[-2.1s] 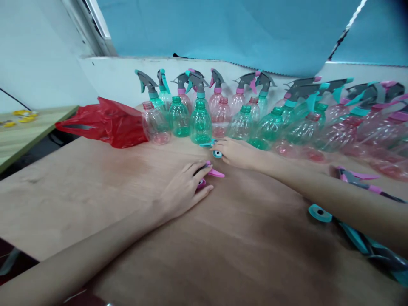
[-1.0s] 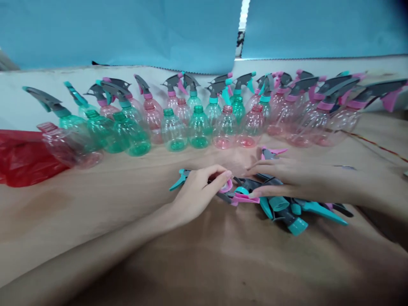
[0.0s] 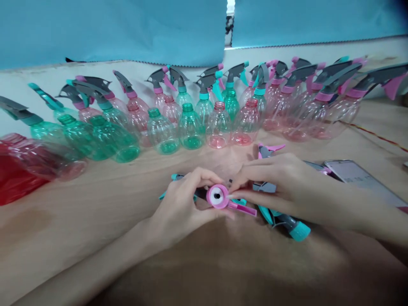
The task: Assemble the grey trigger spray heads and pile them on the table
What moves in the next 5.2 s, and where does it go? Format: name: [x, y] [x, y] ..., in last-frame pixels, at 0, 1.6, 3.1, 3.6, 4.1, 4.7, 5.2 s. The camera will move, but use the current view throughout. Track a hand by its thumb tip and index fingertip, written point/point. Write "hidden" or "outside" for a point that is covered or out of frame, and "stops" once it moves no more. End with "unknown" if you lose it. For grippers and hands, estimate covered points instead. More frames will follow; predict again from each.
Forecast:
grey and pink trigger spray head: [221, 199] [222, 206] [220, 204] [225, 208] [225, 209] [227, 214] [225, 208]
left hand: [234, 219]/[221, 186] [232, 220]/[230, 192] [232, 220]/[231, 194] [240, 223]/[232, 201] [236, 220]/[228, 207] [240, 225]/[222, 215] [233, 220]/[228, 207]
right hand: [237, 198]/[236, 201] [239, 205]/[229, 219] unknown

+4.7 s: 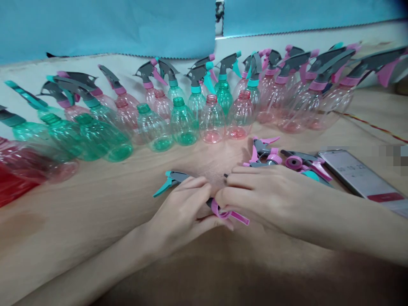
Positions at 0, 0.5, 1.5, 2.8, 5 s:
grey and pink trigger spray head: [220, 209] [218, 203] [205, 199] [213, 204] [266, 164]
left hand: [233, 219]/[216, 210] [226, 214]/[221, 202] [217, 210]/[221, 188] [226, 215]/[219, 200] [282, 178]/[274, 157]
right hand: [231, 208]/[228, 215] [247, 198]/[241, 213] [219, 205]/[215, 206] [229, 202]/[223, 207] [254, 247]/[246, 256]

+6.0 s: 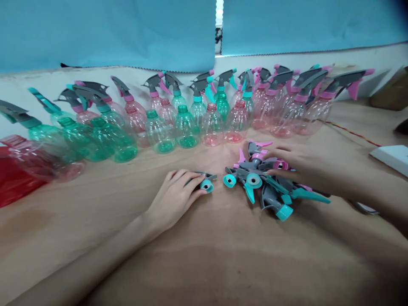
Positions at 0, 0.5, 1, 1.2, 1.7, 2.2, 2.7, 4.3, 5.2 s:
grey and teal trigger spray head: [203, 181] [217, 187] [211, 188] [206, 192] [211, 184] [206, 186] [211, 188] [217, 189] [215, 188]
left hand: [205, 191]/[206, 180] [216, 178]/[212, 190] [212, 198]/[210, 199] [210, 192]/[207, 194] [219, 187]/[214, 173] [211, 186]/[207, 174] [210, 187]/[211, 175] [215, 188]/[217, 175] [214, 187]/[214, 180]
right hand: [268, 171]/[263, 164] [213, 205]/[217, 182] [219, 192]/[214, 182] [219, 190]/[212, 181] [224, 179]/[214, 154] [227, 184]/[223, 180] [226, 204]/[212, 190] unknown

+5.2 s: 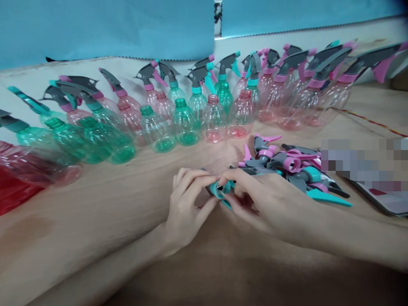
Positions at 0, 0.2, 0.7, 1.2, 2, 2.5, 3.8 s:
grey and teal trigger spray head: [220, 190] [220, 191] [221, 194] [219, 195] [223, 202] [222, 202] [220, 201]
left hand: [219, 191]/[219, 184] [219, 190]/[220, 182] [218, 193]/[222, 187] [217, 193]/[220, 185] [225, 200]/[224, 194] [222, 200]/[224, 193] [226, 204]/[220, 184]
right hand: [232, 196]/[221, 187] [232, 194]/[222, 189] [233, 197]/[227, 195] [232, 195]/[223, 193] [237, 201]/[229, 200] [240, 201]/[228, 204] [230, 204]/[226, 205]

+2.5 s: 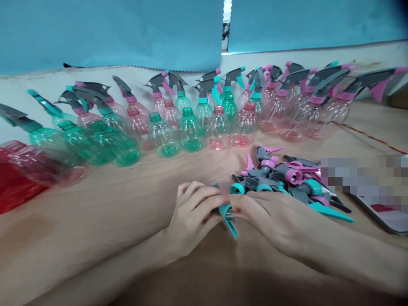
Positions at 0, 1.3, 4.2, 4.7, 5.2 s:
grey and teal trigger spray head: [226, 212] [224, 210] [233, 229] stops
left hand: [226, 210]/[228, 203] [229, 213]/[224, 194] [241, 235]/[233, 208] [237, 231]/[233, 206] [238, 233]/[231, 209]
right hand: [243, 212]/[232, 214] [234, 214]/[230, 214] unknown

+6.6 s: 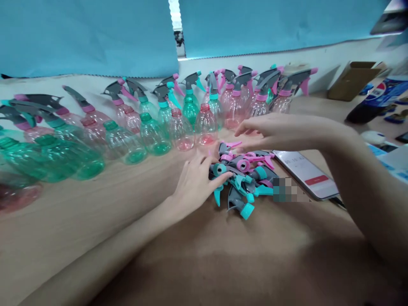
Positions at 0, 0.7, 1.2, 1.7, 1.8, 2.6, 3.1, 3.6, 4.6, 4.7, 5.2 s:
grey and teal trigger spray head: [252, 185] [252, 185] [252, 185] [252, 185] [252, 185] [231, 195] [217, 180] [174, 226] [189, 234] [192, 232] [192, 223]
left hand: [232, 175]/[219, 166] [220, 180]/[219, 163] [225, 182]/[212, 152] [224, 180]/[215, 154] [221, 178]/[212, 154] [228, 187]/[232, 179] [205, 182]/[206, 176] [170, 232]/[180, 212] [181, 213]/[194, 218] [193, 219]/[197, 213] [203, 222]/[201, 205]
right hand: [237, 149]/[238, 141] [238, 161]/[228, 155] [262, 227]/[250, 173] [242, 196]/[239, 170] [240, 192]/[235, 172] [244, 175]/[238, 173] [236, 217]/[236, 163] [218, 224]/[215, 192] [211, 230]/[195, 214] [213, 228]/[197, 212] [219, 222]/[203, 213]

